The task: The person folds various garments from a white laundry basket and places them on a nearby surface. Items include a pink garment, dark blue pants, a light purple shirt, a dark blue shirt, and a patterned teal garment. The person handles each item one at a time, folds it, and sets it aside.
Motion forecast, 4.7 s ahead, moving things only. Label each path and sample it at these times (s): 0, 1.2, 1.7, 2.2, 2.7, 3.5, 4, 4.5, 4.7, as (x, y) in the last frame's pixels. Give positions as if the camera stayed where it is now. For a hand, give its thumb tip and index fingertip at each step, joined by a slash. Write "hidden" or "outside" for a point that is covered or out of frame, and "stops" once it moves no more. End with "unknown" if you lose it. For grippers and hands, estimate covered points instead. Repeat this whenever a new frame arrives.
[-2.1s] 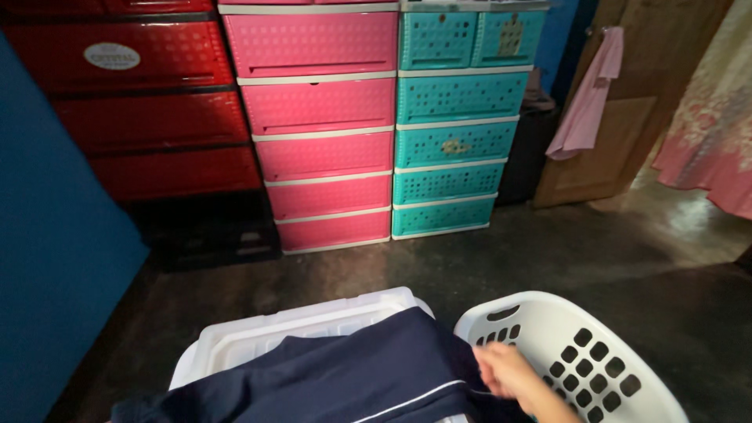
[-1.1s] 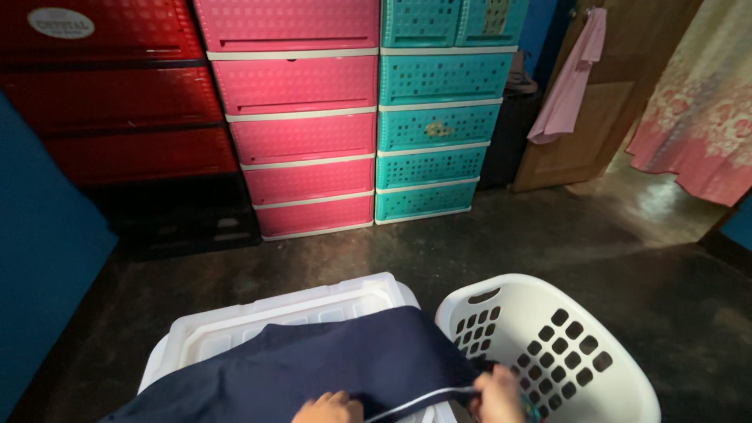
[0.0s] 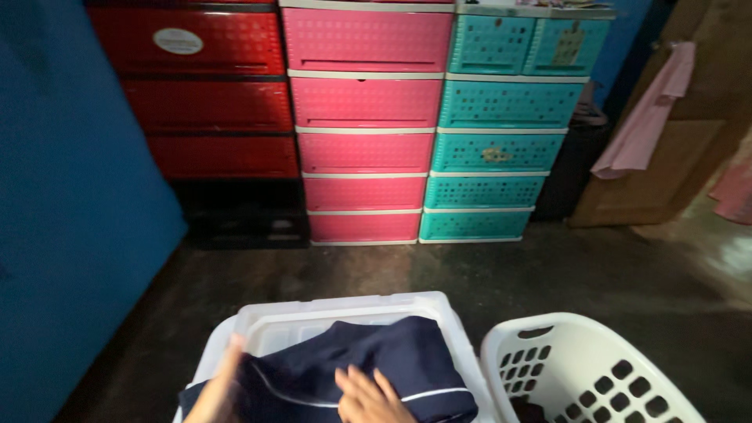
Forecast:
navy pants with white piping: (347, 374) (331, 379) (331, 380) (331, 380) (330, 381) (408, 369) (393, 368) (395, 377) (394, 376)
left hand: (260, 341)/(270, 342) (233, 412)/(212, 391) (231, 420)/(228, 362) (251, 399)/(244, 346) (248, 396)/(208, 374) (422, 354)/(408, 317) (401, 377)/(378, 339) (389, 355)/(338, 329) (393, 360)/(334, 330)
right hand: (348, 401)/(358, 391) (401, 336)/(398, 325) (402, 325)/(406, 319) (373, 343)/(383, 314) (343, 413)/(354, 358) (440, 337)/(425, 342) (411, 358)/(422, 319) (420, 367)/(450, 337) (419, 363)/(449, 332)

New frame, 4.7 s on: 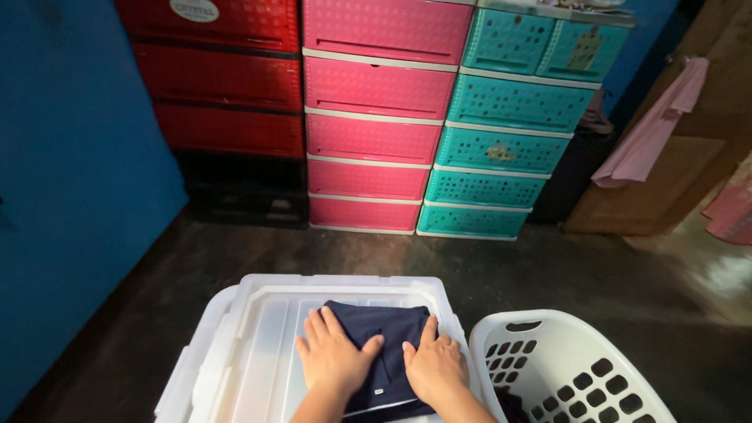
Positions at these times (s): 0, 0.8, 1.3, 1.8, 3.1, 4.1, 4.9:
navy pants with white piping: (381, 357) (328, 333) outside hidden hidden hidden hidden
left hand: (380, 342)/(324, 308) (324, 321)/(312, 295) outside/(7, 404) unknown
right hand: (406, 346)/(437, 318) (349, 270)/(357, 239) (214, 306)/(219, 352) unknown

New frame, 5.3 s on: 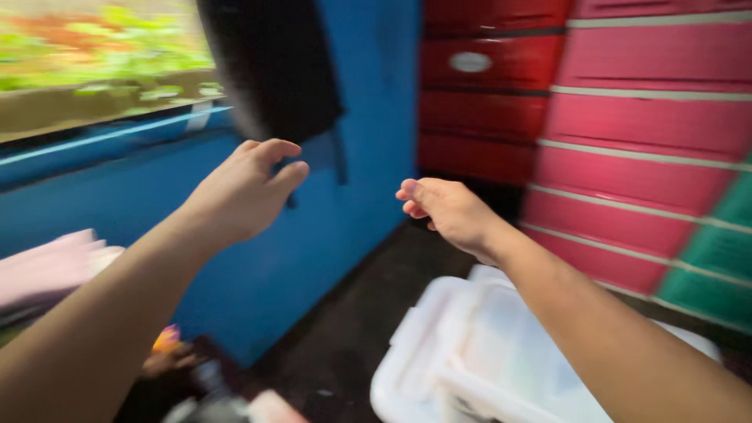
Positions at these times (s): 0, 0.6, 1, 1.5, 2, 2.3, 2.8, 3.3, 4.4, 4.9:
black garment: hidden outside outside outside outside outside outside outside outside (560, 294)
left hand: (304, 168)/(293, 153) (717, 298)/(716, 282) outside outside outside outside outside outside (571, 228)/(560, 227) (592, 387)/(583, 338)
right hand: (411, 184)/(401, 203) outside/(746, 309) outside outside outside outside outside outside outside outside

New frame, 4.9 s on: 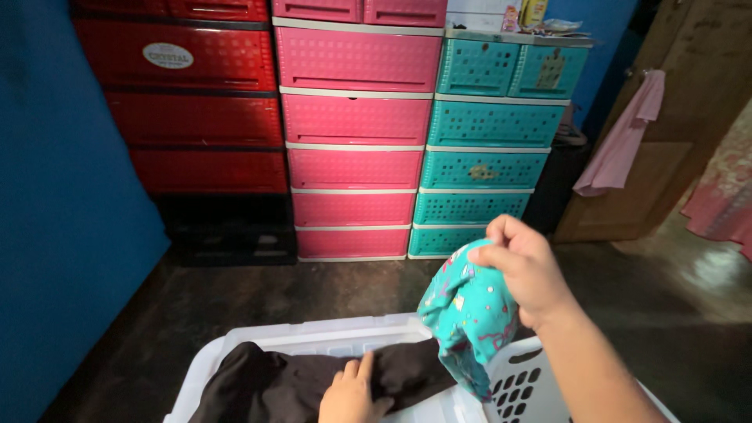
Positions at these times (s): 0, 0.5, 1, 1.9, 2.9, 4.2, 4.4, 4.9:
black garment: (305, 385) outside outside stops
teal cartoon-print pants: (470, 311) (426, 316) (367, 354) (326, 338) (353, 310) (356, 289) (349, 286) (359, 285)
left hand: (383, 403)/(367, 353) (283, 342)/(277, 351) (361, 410)/(356, 388) (259, 293)/(260, 264) (223, 201)/(226, 166) (228, 93)/(247, 84) (181, 72)/(186, 53) (262, 26)/(262, 47)
right hand: (474, 258)/(497, 253) (460, 239)/(473, 237) (404, 360)/(409, 311) (412, 250)/(394, 241) (455, 179)/(428, 146) (484, 117)/(486, 104) (503, 113)/(515, 101) (469, 50)/(460, 66)

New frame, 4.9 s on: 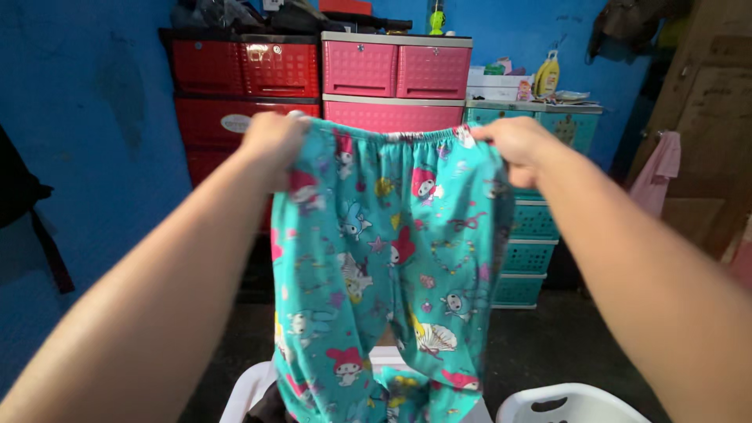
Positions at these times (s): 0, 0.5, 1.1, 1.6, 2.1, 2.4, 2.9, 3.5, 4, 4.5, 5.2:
teal cartoon-print pants: (388, 270) (361, 244) (337, 227) (403, 162) (392, 213) (400, 231) (395, 219) (399, 304) (430, 238) (429, 254) (445, 266)
left hand: (331, 118)/(329, 129) (375, 72)/(389, 69) outside outside/(287, 4) (294, 51)/(305, 33) (297, 78)/(299, 61) (272, 94)/(310, 100) (357, 214)/(370, 224) (348, 157)/(358, 170) (359, 184)/(337, 171) (380, 210)/(389, 222)
right hand: (464, 126)/(460, 135) (434, 216)/(424, 240) (374, 229)/(352, 235) (492, 105)/(488, 97) (482, 174)/(474, 167) (480, 183)/(472, 173) (486, 179)/(479, 181) (458, 229)/(448, 210) (492, 118)/(482, 104) (481, 135)/(470, 120) (477, 143)/(467, 127)

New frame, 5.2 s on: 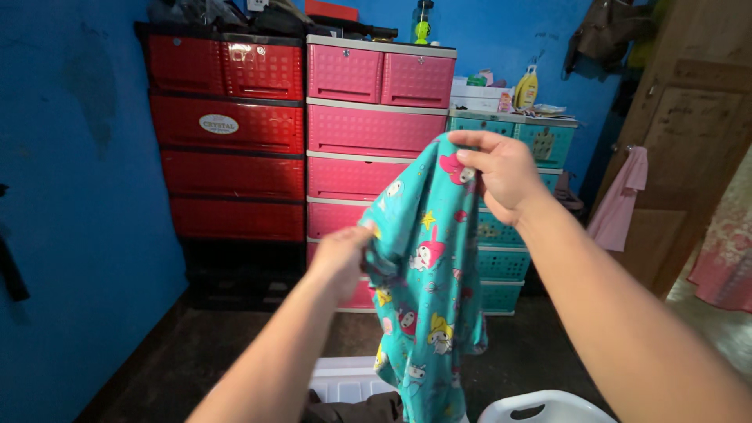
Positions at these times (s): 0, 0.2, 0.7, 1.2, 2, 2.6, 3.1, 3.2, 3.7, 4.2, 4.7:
teal cartoon-print pants: (429, 276) (413, 277) (378, 268) (386, 275) (375, 271) (373, 282) (381, 294) (384, 300) (404, 290) (377, 362) (379, 412)
left hand: (364, 219)/(373, 232) (316, 173)/(335, 186) (292, 137)/(314, 158) (316, 142)/(314, 148) (328, 158)/(326, 152) (333, 188)/(330, 165) (339, 207)/(334, 196) (341, 207)/(334, 204) (345, 170)/(348, 183) (342, 291)/(338, 284) outside
right hand: (460, 154)/(451, 139) (481, 161)/(473, 149) (452, 167)/(449, 145) (447, 168)/(441, 149) (448, 173)/(443, 160) (447, 204)/(440, 175) (448, 203)/(443, 184) (451, 207)/(446, 189) (512, 188)/(505, 183) (424, 295)/(426, 285) outside

